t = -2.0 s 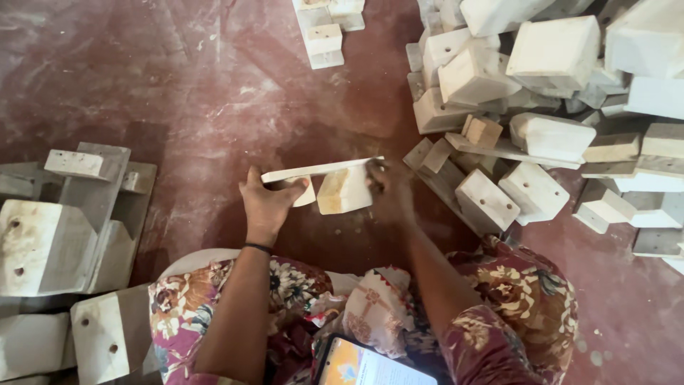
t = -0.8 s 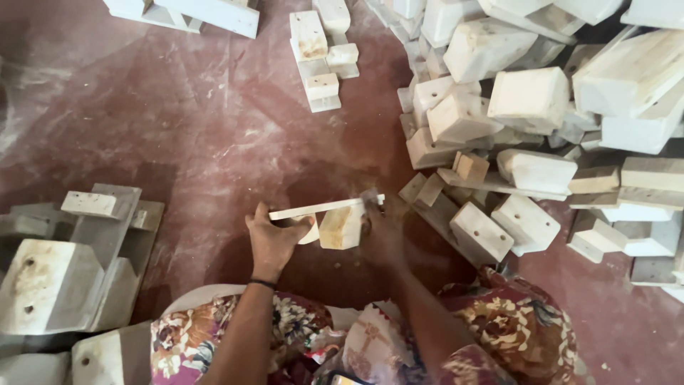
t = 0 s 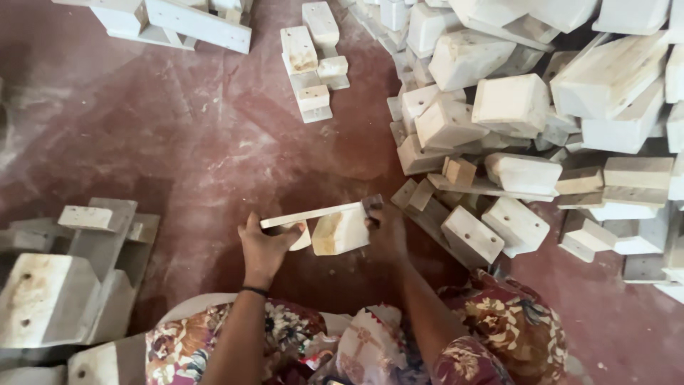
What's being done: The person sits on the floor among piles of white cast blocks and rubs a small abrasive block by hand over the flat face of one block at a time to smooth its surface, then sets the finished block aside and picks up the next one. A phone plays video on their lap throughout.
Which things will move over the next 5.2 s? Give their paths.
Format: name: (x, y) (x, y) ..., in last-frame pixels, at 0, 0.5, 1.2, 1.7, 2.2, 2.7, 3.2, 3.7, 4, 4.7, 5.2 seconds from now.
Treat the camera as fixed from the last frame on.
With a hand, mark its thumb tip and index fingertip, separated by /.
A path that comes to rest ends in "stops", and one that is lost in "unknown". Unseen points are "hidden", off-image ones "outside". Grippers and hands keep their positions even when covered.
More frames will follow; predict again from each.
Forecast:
small dark abrasive block: (372, 209) (347, 214) (344, 218) (361, 210) (343, 219) (368, 209) (364, 210) (358, 213) (374, 208) (348, 219) (359, 218)
left hand: (301, 225)/(270, 226) (307, 225)/(277, 227) (304, 225)/(274, 230) (296, 225)/(264, 222) (302, 221)/(278, 216) (306, 224)/(278, 220) (298, 224)/(270, 223) (299, 224)/(271, 221) (302, 230)/(271, 229) (308, 227)/(281, 222) (315, 229)/(286, 219)
right hand: (362, 225)/(362, 217) (355, 231)/(353, 213) (358, 237)/(351, 221) (364, 226)/(355, 214) (365, 229)/(355, 220) (370, 218)/(364, 217) (372, 223)/(366, 217) (366, 224)/(361, 220) (378, 217)/(375, 214) (362, 231)/(358, 224) (370, 231)/(367, 224)

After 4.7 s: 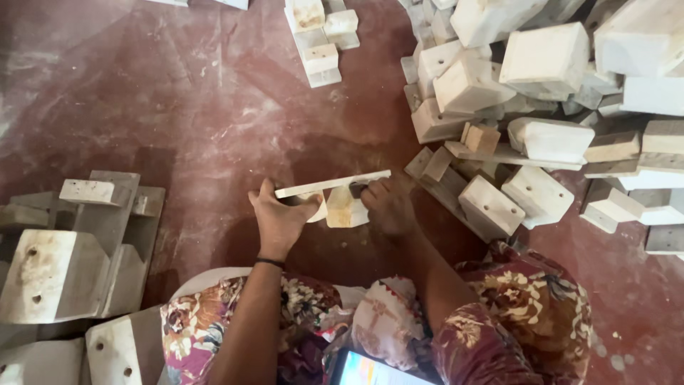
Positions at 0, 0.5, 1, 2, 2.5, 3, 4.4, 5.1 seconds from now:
white cast block with flat base plate: (335, 198) (341, 198) (338, 197) (335, 196) (337, 184) (344, 181) (336, 198) (339, 196)
small dark abrasive block: (358, 190) (369, 189) (366, 187) (360, 179) (379, 209) (399, 260) (389, 261) (405, 185)
left hand: (317, 199)/(289, 195) (325, 202)/(294, 191) (319, 200)/(290, 193) (317, 196)/(287, 193) (315, 179)/(281, 172) (321, 174)/(278, 164) (310, 193)/(280, 198) (315, 193)/(286, 186)
right hand: (373, 202)/(368, 195) (381, 203)/(377, 196) (378, 198)/(374, 190) (379, 185)/(372, 181) (378, 246)/(378, 227) outside/(380, 377) (386, 257)/(384, 243) (408, 189)/(421, 179)

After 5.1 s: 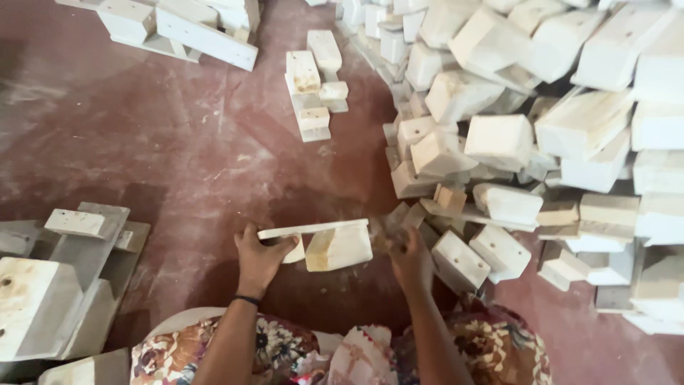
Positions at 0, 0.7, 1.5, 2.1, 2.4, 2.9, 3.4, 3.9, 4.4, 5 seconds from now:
small dark abrasive block: (383, 235) (370, 229) (368, 240) (336, 246) (351, 243) (352, 236) (355, 246) (368, 235) (358, 236) (357, 236)
left hand: (297, 238)/(269, 229) (284, 243)/(258, 242) (288, 247)/(260, 241) (292, 250)/(263, 243) (288, 240)/(262, 237) (302, 262)/(259, 232) (298, 265)/(268, 240) (299, 264)/(278, 236) (297, 263)/(273, 236) (300, 258)/(275, 235)
right hand: (385, 240)/(397, 230) (365, 232)/(373, 233) (363, 242)/(360, 231) (348, 240)/(345, 232) (353, 247)/(349, 237) (352, 236)/(354, 227) (356, 238)/(351, 227) (363, 238)/(366, 233) (364, 237)/(362, 224) (362, 237)/(360, 229)

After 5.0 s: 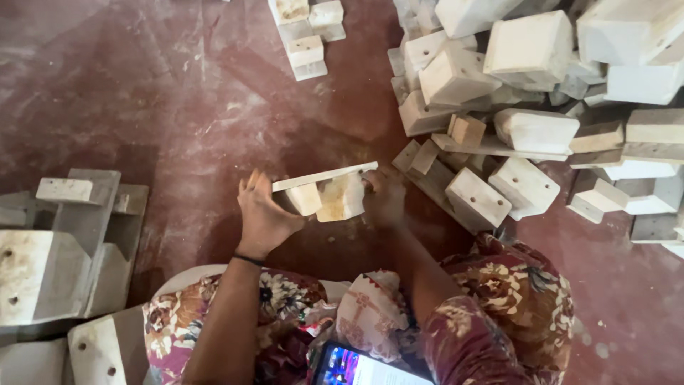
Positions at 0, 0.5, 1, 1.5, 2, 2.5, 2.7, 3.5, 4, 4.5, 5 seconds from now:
white cast block with flat base plate: (327, 190) (322, 190) (313, 192) (311, 191) (313, 189) (311, 191) (307, 195) (305, 194) (312, 191) (313, 191) (321, 187)
small dark abrasive block: (368, 182) (371, 179) (327, 187) (348, 183) (365, 175) (362, 178) (351, 176) (338, 178) (365, 172) (372, 170) (396, 188)
left hand: (309, 209)/(279, 187) (306, 215)/(275, 187) (293, 217)/(260, 191) (297, 215)/(262, 192) (292, 214)/(262, 190) (293, 215)/(262, 189) (291, 218)/(261, 192) (290, 215)/(261, 189) (293, 214)/(261, 190) (290, 214)/(262, 186) (304, 209)/(269, 184)
right hand: (372, 182)/(369, 175) (369, 180)/(361, 173) (342, 194)/(334, 184) (357, 186)/(348, 176) (360, 183)/(350, 172) (362, 183)/(351, 174) (359, 181)/(345, 174) (355, 180)/(345, 175) (360, 176)/(351, 166) (369, 170)/(368, 164) (409, 177)/(400, 173)

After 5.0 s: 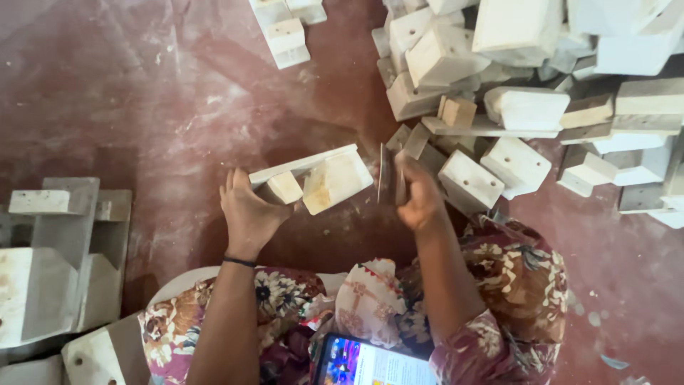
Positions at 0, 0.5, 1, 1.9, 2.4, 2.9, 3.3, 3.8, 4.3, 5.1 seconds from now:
small dark abrasive block: (388, 174) (365, 166) (355, 168) (354, 164) (352, 167) (340, 166) (348, 165) (373, 159) (365, 161) (356, 159)
right hand: (400, 162)/(391, 158) (363, 168)/(366, 151) (350, 171)/(356, 161) (346, 170)/(350, 155) (350, 171)/(360, 155) (341, 169)/(349, 160) (351, 169)/(355, 162) (356, 165)/(365, 162) (350, 167)/(362, 155) (348, 170)/(361, 169)

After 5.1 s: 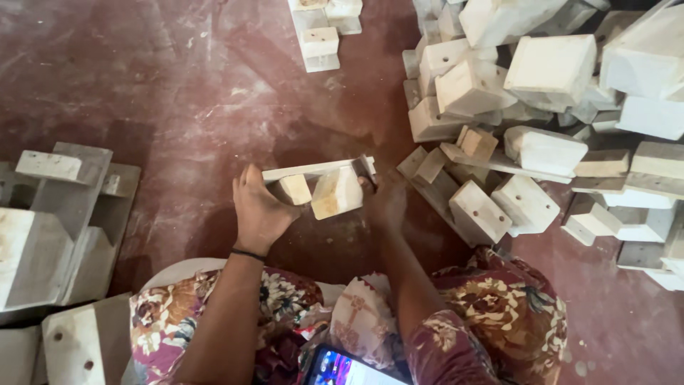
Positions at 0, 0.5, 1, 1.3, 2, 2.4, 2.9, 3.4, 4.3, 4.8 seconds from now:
small dark abrasive block: (366, 172) (369, 172) (350, 177) (337, 181) (345, 175) (338, 178) (376, 178) (384, 177) (371, 174) (342, 174)
right hand: (355, 182)/(369, 183) (363, 175)/(371, 171) (350, 185)/(356, 173) (346, 186)/(353, 172) (348, 182)/(357, 170) (348, 181)/(355, 177) (375, 178)/(381, 165) (380, 178)/(387, 166) (371, 171)/(378, 171) (358, 176)/(360, 174)

